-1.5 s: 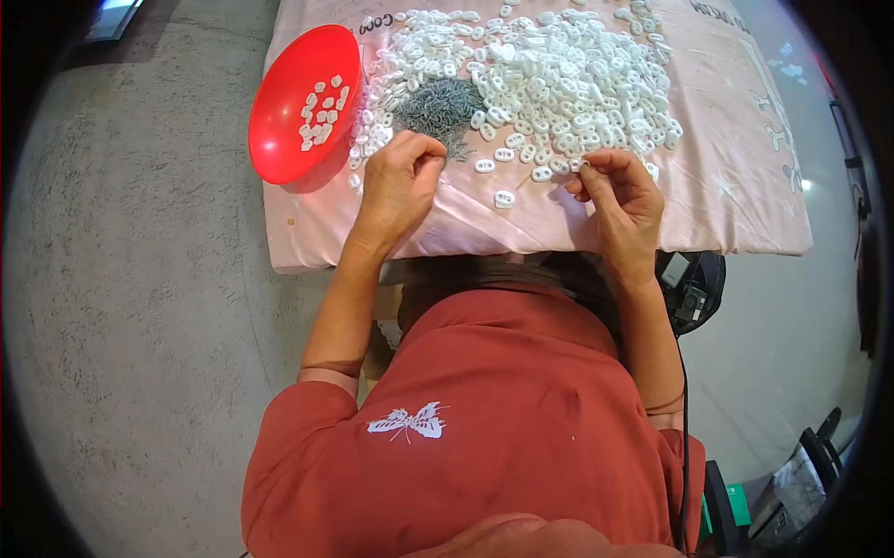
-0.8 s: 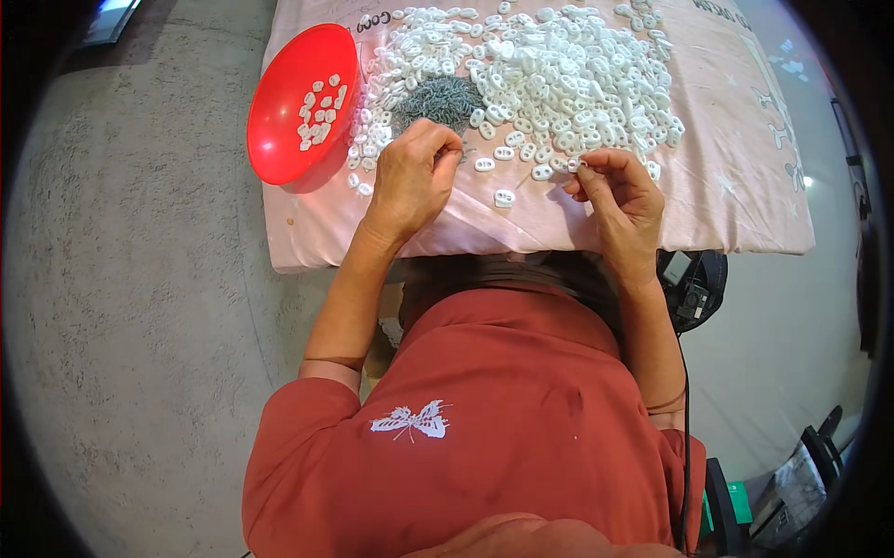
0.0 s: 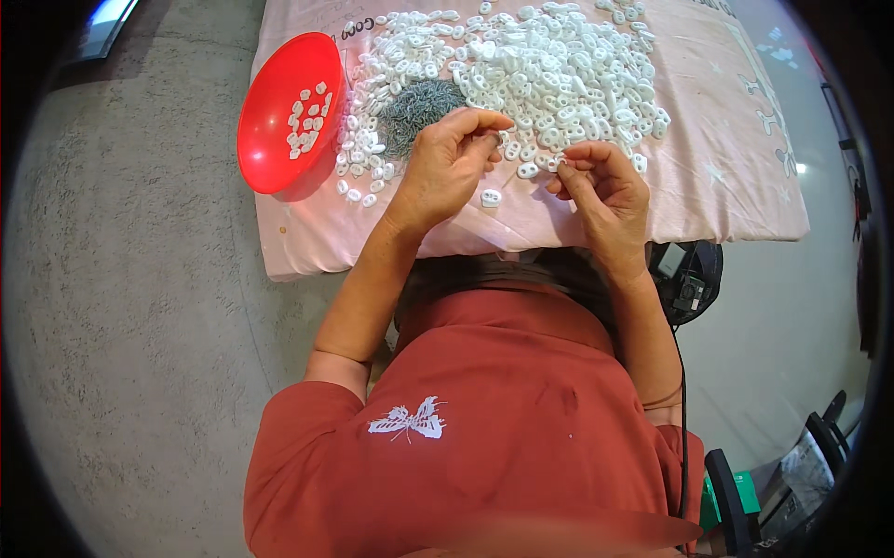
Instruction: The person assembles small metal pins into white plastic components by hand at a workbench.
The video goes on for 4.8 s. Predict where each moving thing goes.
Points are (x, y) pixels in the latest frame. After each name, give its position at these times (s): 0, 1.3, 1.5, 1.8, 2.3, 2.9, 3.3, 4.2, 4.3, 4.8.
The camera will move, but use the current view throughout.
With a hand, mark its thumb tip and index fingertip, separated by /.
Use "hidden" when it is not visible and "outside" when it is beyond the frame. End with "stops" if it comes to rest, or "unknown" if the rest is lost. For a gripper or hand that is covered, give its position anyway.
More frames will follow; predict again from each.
small metal pin: (500, 134) (544, 146) (552, 148) (550, 151) (551, 157) (552, 159) hidden hidden hidden hidden
left hand: (493, 136)/(502, 132) (532, 147)/(540, 144) (542, 151)/(549, 150) (540, 153)/(548, 152) (540, 159)/(543, 157) (539, 160)/(542, 159) (528, 145)/(539, 153) (673, 524)/(676, 480) (644, 519)/(647, 466) (423, 158)/(424, 153)

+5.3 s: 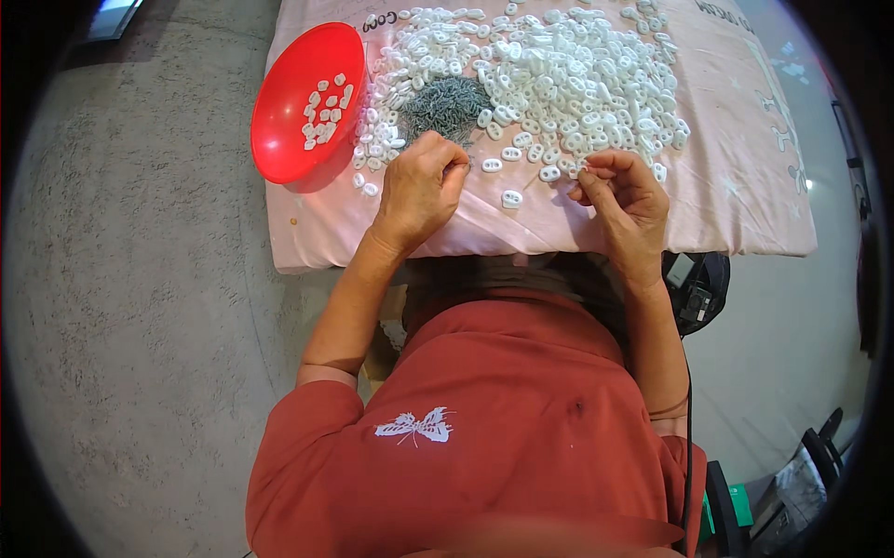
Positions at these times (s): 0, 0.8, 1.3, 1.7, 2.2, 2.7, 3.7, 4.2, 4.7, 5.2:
white oval plastic shell: (511, 153) (511, 153) (511, 153) (511, 153) (511, 153) (511, 153) (511, 153) (514, 157) (529, 156) (548, 159)
left hand: (461, 166)/(461, 164) (454, 169)/(452, 167) (460, 167)/(459, 165) (459, 165)/(457, 165) (454, 158)/(452, 153) (467, 144)/(468, 143) (507, 144)/(506, 140) (510, 157)/(505, 149) (520, 155)/(528, 145) (536, 158)/(549, 152)

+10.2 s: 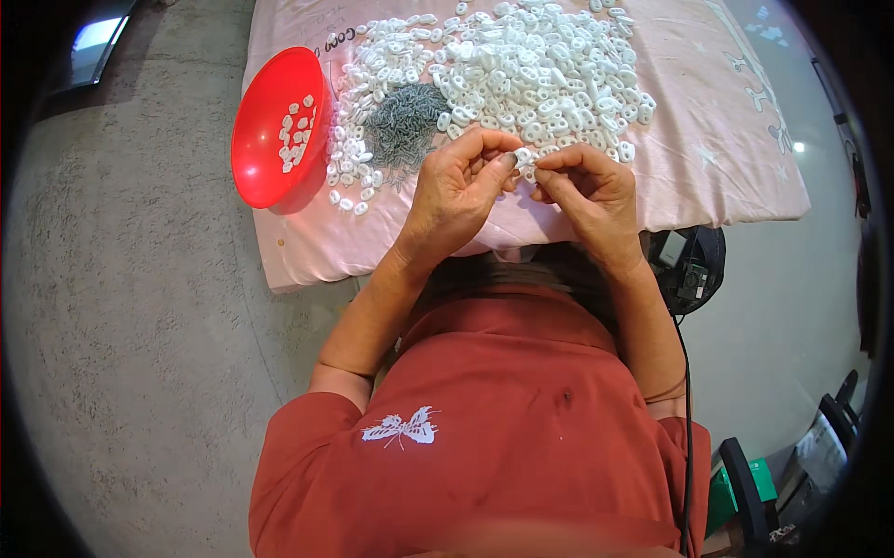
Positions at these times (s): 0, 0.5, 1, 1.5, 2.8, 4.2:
left hand: (508, 160)/(520, 150) (508, 159)/(518, 153) (508, 158)/(521, 152) (509, 160)/(522, 151) (532, 181)/(531, 151) (535, 177)/(536, 145)

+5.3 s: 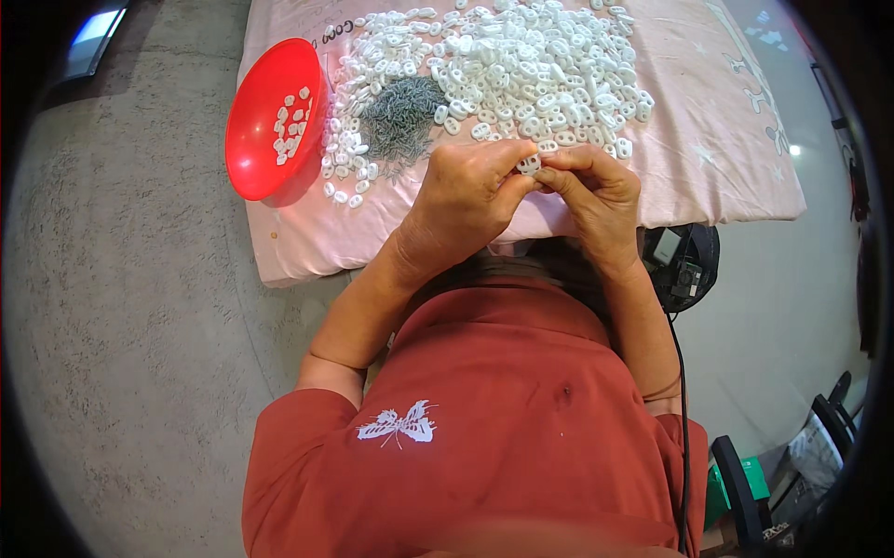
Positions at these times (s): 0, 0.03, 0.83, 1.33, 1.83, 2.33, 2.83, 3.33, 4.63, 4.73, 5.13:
white oval plastic shell: (528, 163) (527, 162) (533, 169) (535, 167) (538, 166) (534, 161) (544, 167) (282, 115) hidden hidden hidden
white oval plastic shell: hidden hidden hidden hidden hidden hidden hidden (450, 159) (505, 161) (510, 162) (531, 156)
small white plastic insert: (532, 165) (532, 164) (536, 169) (538, 167) (539, 166) (536, 162) (544, 167) (282, 115) hidden hidden hidden
left hand: (532, 175)/(533, 153) (532, 174)/(533, 156) (531, 180)/(537, 159) (530, 177)/(537, 159) (533, 172)/(543, 155) (537, 177)/(540, 148) (540, 179)/(549, 157) (297, 115)/(289, 102) (493, 161)/(499, 148) (493, 160)/(499, 148) (406, 170)/(408, 167)
right hand: (545, 174)/(542, 162) (546, 173)/(543, 162) (550, 177)/(547, 165) (551, 175)/(548, 163) (552, 173)/(552, 162) (551, 169)/(552, 155) (555, 173)/(556, 165) (553, 166)/(548, 150) (515, 170)/(512, 159) (516, 170)/(512, 160) (536, 163)/(530, 148)

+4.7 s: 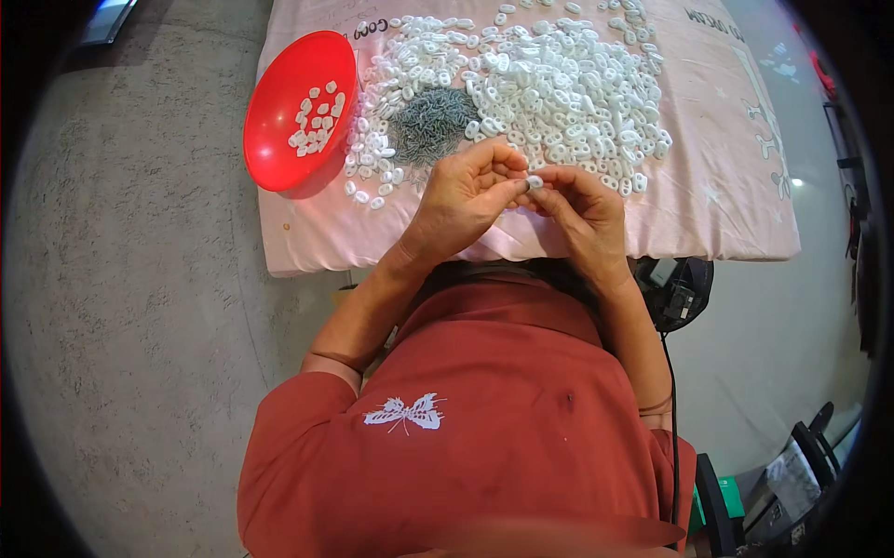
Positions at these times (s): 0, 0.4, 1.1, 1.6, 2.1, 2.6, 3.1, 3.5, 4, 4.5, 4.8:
white oval plastic shell: (534, 183) (554, 180) (549, 182) (548, 182) (554, 189) (558, 182) (552, 171) (546, 172) (540, 169) stops
small white plastic insert: hidden hidden hidden hidden hidden hidden (398, 172) (405, 169) (471, 185) hidden hidden
left hand: (520, 180)/(525, 169) (431, 178)/(433, 174) (479, 178)/(475, 174) (479, 176)/(476, 170) (420, 156)/(422, 151) (394, 167)/(398, 160) (392, 176)/(393, 168) (405, 176)/(401, 168) (465, 187)/(462, 181) (482, 178)/(478, 176) (486, 166)/(488, 161)
right hand: (539, 192)/(536, 181) (558, 187)/(554, 172) (556, 189)/(549, 168) (560, 190)/(551, 169) (564, 190)/(553, 179) (565, 188)/(556, 170) (559, 178)/(549, 161) (553, 176)/(542, 158) stops

